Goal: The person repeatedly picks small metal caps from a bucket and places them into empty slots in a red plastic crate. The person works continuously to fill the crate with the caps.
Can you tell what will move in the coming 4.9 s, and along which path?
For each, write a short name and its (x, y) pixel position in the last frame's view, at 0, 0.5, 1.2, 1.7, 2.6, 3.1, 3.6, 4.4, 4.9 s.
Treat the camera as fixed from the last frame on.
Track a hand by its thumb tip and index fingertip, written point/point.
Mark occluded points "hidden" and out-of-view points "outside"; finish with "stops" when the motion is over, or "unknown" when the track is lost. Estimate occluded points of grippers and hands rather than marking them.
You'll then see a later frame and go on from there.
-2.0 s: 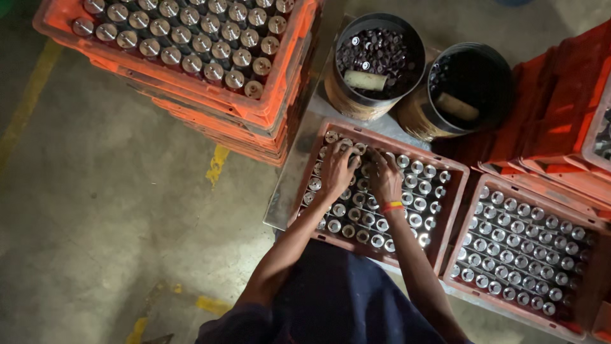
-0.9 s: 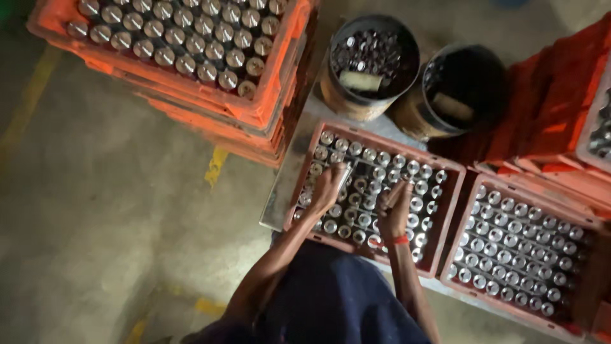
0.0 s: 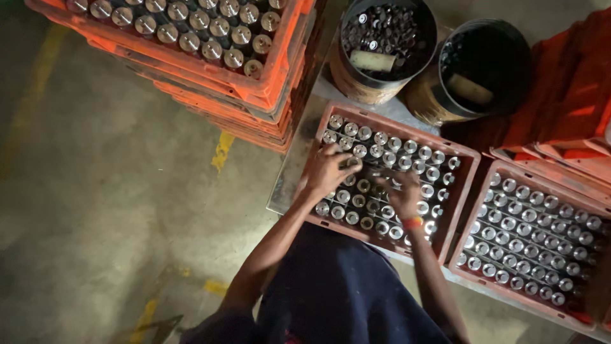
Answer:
shiny metal cylinder: hidden hidden (401, 200) (364, 187) (364, 187) (364, 187) (364, 187) (364, 187) hidden
shiny metal cylinder: hidden hidden hidden hidden (395, 227) (360, 204) hidden hidden hidden
left hand: (359, 169)/(349, 159) (349, 179)/(354, 163) (340, 166)/(344, 168) (349, 198)/(354, 188) (352, 189)/(355, 180) (344, 226)/(348, 208) (342, 217)/(342, 210) (350, 215)/(356, 207) (362, 131)/(356, 120)
right hand: (383, 179)/(386, 173) (369, 185)/(371, 170) (418, 191)/(413, 183) (373, 204)/(374, 194) (406, 216)/(396, 214) (363, 228)/(365, 212) (363, 224)/(366, 210) (369, 224)/(367, 212) (390, 210)/(393, 203)

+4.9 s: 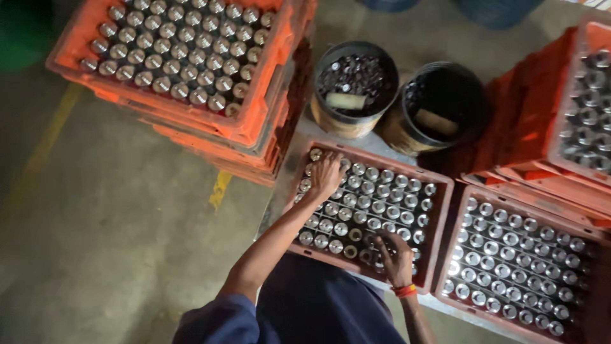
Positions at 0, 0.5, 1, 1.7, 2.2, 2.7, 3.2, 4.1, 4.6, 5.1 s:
shiny metal cylinder: (345, 164) (335, 160) (335, 161) (332, 186) (342, 165) stops
shiny metal cylinder: hidden hidden hidden hidden hidden hidden hidden (366, 183) (373, 171) (373, 171)
shiny metal cylinder: hidden hidden hidden hidden hidden hidden hidden (398, 195) (388, 176) (388, 176)
left hand: (347, 164)/(341, 154) (339, 159)/(329, 154) (336, 155)/(326, 150) (320, 168)/(326, 168) (338, 175)/(343, 162) (381, 186)/(376, 168) (368, 175)/(359, 160) (370, 185)/(367, 171) (368, 191)/(361, 180) (360, 184)/(357, 188)
right hand: (378, 239)/(380, 232) (390, 247)/(391, 238) (376, 245)/(377, 236) (383, 245)/(386, 237) (396, 257)/(396, 247) (406, 196)/(413, 187) (374, 179)/(380, 170) (388, 193)/(409, 181) (383, 196)/(388, 187) (440, 202)/(426, 196)

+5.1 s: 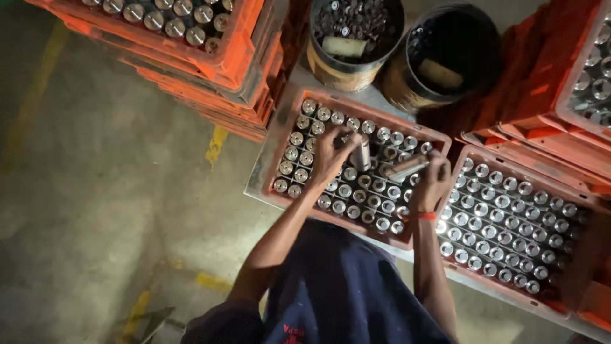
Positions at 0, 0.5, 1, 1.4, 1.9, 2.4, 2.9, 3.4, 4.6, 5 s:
shiny metal cylinder: (408, 167) (376, 154) stops
shiny metal cylinder: hidden hidden hidden (346, 169) (357, 159) stops
shiny metal cylinder: hidden hidden hidden (408, 197) (371, 166) stops
shiny metal cylinder: hidden hidden hidden hidden hidden (381, 191) (367, 187) hidden (368, 180) (368, 180)
shiny metal cylinder: hidden hidden hidden hidden hidden hidden hidden hidden (387, 209) (369, 208)
left hand: (354, 141)/(352, 146) (353, 159)/(362, 144) (363, 160)/(354, 152) (345, 156)/(353, 162) (344, 186)/(347, 174) (350, 182)/(345, 169) (346, 197)/(353, 181) (351, 199)/(351, 181) (348, 188)/(344, 176) (346, 205)/(349, 190)
right hand: (435, 162)/(422, 156) (375, 165)/(377, 149) (370, 163)/(373, 159) (420, 186)/(408, 182) (373, 195)/(374, 187) (391, 193)/(395, 189) (366, 205)/(373, 187) (364, 207)/(374, 193) (404, 209)/(414, 197) (366, 218)/(375, 203)

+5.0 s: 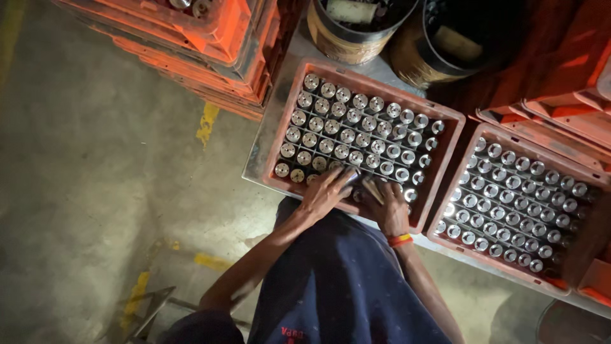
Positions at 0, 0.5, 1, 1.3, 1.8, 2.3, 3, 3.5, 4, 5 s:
shiny metal cylinder: hidden hidden (379, 201) (392, 205) (356, 194) hidden hidden hidden hidden hidden
shiny metal cylinder: hidden hidden hidden hidden (403, 115) (398, 118) (390, 121) (402, 117) stops
shiny metal cylinder: hidden hidden hidden hidden (418, 120) (423, 133) (430, 150) (418, 123) stops
shiny metal cylinder: hidden hidden hidden hidden hidden hidden hidden hidden (448, 161) (409, 137)
left hand: (348, 186)/(352, 171) (343, 189)/(360, 182) (354, 191)/(348, 181) (356, 193)/(352, 179) (356, 165)/(362, 156) (395, 114)/(393, 104) (394, 122)/(390, 120) (387, 138)/(383, 125) (386, 129)/(387, 127) (390, 153)/(381, 142)
right hand: (369, 199)/(379, 184) (363, 206)/(364, 184) (391, 201)/(405, 184) (388, 195)/(384, 187) (401, 168)/(403, 160) (407, 119)/(415, 108) (426, 139)/(426, 134) (407, 143)/(415, 135) (465, 153)/(464, 143) (402, 161)/(407, 154)

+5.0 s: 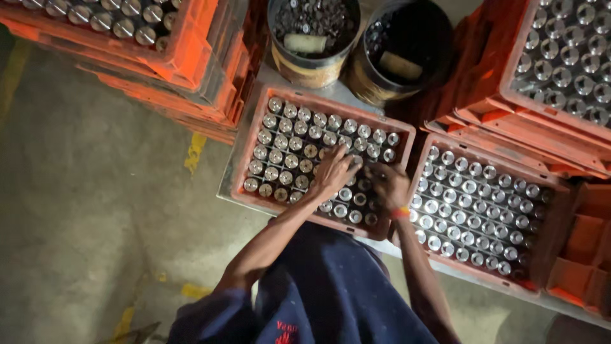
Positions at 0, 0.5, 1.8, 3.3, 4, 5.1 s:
shiny metal cylinder: (354, 161) (350, 174) (354, 163) (354, 163) (354, 163) hidden
shiny metal cylinder: hidden hidden (371, 198) (364, 184) (364, 184) hidden
shiny metal cylinder: hidden hidden hidden (357, 220) (373, 220) hidden
left hand: (361, 168)/(353, 158) (353, 181)/(354, 162) (351, 198)/(353, 181) (333, 212)/(347, 205) (336, 216)/(338, 210) (379, 199)/(390, 194)
right hand: (371, 174)/(375, 167) (368, 186)/(382, 175) (365, 205)/(382, 192) (380, 212)/(383, 202) (380, 224)/(388, 205) (372, 229)/(365, 216)

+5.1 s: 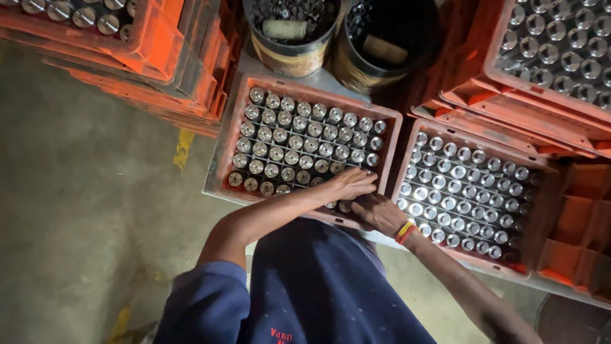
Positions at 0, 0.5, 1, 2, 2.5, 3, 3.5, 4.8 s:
shiny metal cylinder: hidden (365, 185) (356, 192) hidden hidden hidden (351, 197) hidden
shiny metal cylinder: hidden hidden hidden hidden (382, 195) (360, 182) hidden hidden
left hand: (370, 188)/(381, 183) (367, 186)/(363, 181) (359, 192)/(361, 186) (361, 158)/(360, 153) (353, 139)/(374, 160) (358, 153)/(363, 147) (368, 132)/(360, 125) (364, 132)/(370, 124)
right hand: (364, 219)/(357, 206) (372, 216)/(374, 202) (362, 226)/(367, 211) (361, 180)/(365, 170) (373, 193)/(372, 185) (355, 197)/(360, 178) (362, 149)/(369, 134) (369, 170)/(377, 145)

